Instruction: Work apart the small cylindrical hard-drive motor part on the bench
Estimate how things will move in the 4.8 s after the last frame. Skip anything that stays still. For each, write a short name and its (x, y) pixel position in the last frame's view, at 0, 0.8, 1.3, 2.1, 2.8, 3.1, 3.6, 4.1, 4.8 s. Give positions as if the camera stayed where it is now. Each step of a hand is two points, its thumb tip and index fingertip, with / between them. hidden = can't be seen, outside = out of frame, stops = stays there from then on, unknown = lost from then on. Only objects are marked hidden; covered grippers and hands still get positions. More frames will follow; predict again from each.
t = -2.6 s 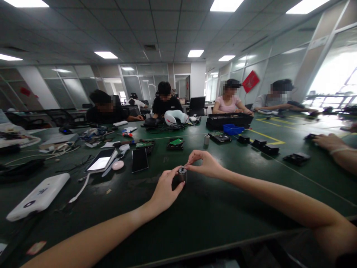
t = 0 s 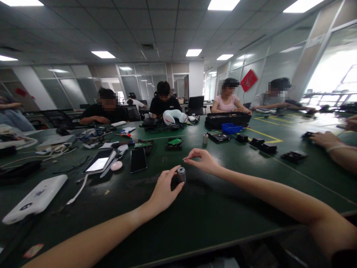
small dark metal motor ring: (184, 160) (180, 169) (180, 167) (189, 163) (181, 167) (181, 168) (180, 169) (180, 168) (190, 163)
right hand: (186, 162)/(188, 161) (182, 170)/(182, 168) (182, 167)/(184, 164) (190, 164)/(191, 164) (184, 168)/(183, 168) (184, 169)/(181, 168) (184, 171)/(178, 168) (184, 171)/(178, 165) (193, 165)/(190, 163)

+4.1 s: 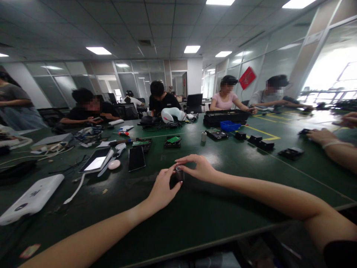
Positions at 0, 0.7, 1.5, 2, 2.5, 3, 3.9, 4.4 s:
small dark metal motor ring: (178, 166) (188, 161) (178, 166) (179, 164) (178, 165) (178, 166) (188, 161) (181, 156)
right hand: (182, 168)/(176, 163) (191, 162)/(189, 161) (181, 169)/(177, 164) (182, 166)/(178, 164) (182, 167)/(177, 166) (181, 168)/(174, 165) (189, 163)/(188, 160) (184, 158)/(182, 154)

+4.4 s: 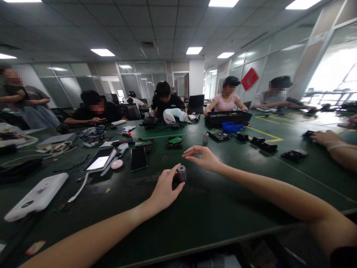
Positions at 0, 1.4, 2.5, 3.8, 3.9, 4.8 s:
small dark metal motor ring: (183, 156) (181, 162) (189, 163) (181, 165) (181, 165) (183, 168)
right hand: (186, 159)/(184, 155) (184, 163)/(181, 155) (191, 166)/(189, 160) (182, 166)/(182, 163) (182, 165)/(182, 164) (184, 167)/(184, 169)

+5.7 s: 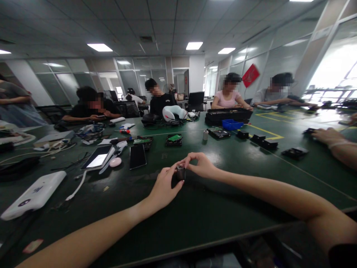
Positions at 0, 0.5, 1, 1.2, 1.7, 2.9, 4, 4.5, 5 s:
small dark metal motor ring: (184, 165) (191, 161) (191, 156) (184, 154) (183, 165) (192, 159) (181, 162) stops
right hand: (183, 164)/(187, 167) (192, 164)/(196, 163) (191, 158)/(197, 158) (188, 157)/(195, 159) (184, 165)/(187, 168) (192, 159)/(194, 156) (183, 163)/(182, 160) (182, 165)/(184, 165) (184, 165)/(185, 160)

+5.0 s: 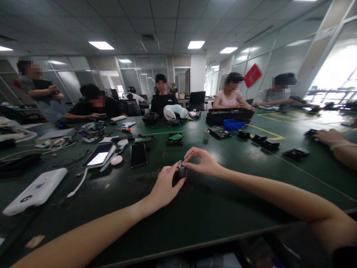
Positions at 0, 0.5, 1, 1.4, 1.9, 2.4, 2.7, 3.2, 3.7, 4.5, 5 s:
small dark metal motor ring: (183, 162) (183, 163) (183, 164) (183, 164) (190, 155) (192, 164) (192, 164) (190, 164) (183, 160) (182, 162) (181, 163)
right hand: (185, 164)/(186, 159) (184, 163)/(189, 157) (185, 165)/(188, 160) (184, 165)/(191, 159) (191, 156)/(197, 151) (199, 155)/(196, 161) (199, 156)/(204, 162) (192, 165)/(190, 161) (185, 160)/(184, 159) (184, 162)/(181, 162) (184, 165)/(183, 163)

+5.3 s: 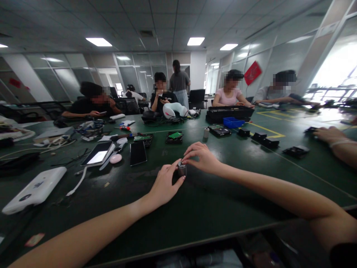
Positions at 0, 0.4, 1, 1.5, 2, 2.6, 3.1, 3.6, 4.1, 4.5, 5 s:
small dark metal motor ring: (181, 162) (181, 160) (182, 161) (187, 152) (191, 161) (182, 162) (182, 161) (182, 161) (181, 161) (184, 154) (189, 161)
right hand: (184, 162)/(183, 161) (184, 160)/(183, 160) (182, 163)/(182, 162) (188, 154)/(187, 154) (192, 161)/(191, 159) (183, 164)/(180, 163) (184, 162)/(180, 161) (183, 162)/(183, 163) (183, 162)/(182, 162) (187, 155)/(185, 155) (191, 162)/(189, 160)

